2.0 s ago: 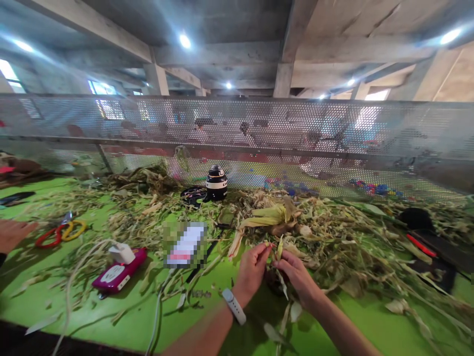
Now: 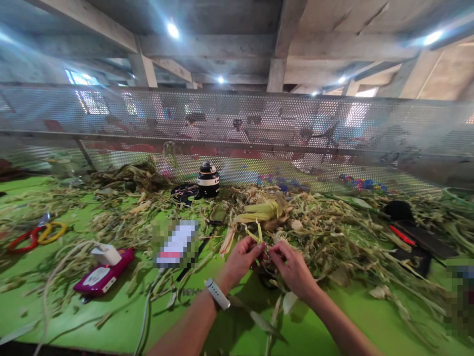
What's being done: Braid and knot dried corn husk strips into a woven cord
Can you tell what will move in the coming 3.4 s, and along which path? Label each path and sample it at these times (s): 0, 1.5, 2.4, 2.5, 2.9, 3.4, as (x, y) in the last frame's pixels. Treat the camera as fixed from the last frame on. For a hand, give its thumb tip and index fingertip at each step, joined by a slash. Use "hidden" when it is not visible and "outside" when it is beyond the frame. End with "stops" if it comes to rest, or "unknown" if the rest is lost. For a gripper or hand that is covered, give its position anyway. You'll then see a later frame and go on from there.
braided corn husk cord: (265, 251) (270, 252) (268, 256) (269, 259) (271, 267) (273, 276)
left hand: (268, 245)/(262, 250) (266, 245)/(270, 252) (269, 246)/(262, 256) (271, 249)/(264, 262) (279, 266)/(274, 277) (279, 270)/(278, 285)
right hand: (269, 252)/(270, 260) (280, 239)/(281, 257) (274, 250)/(276, 261) (276, 245)/(276, 254) (272, 250)/(274, 255) (268, 250)/(269, 257)

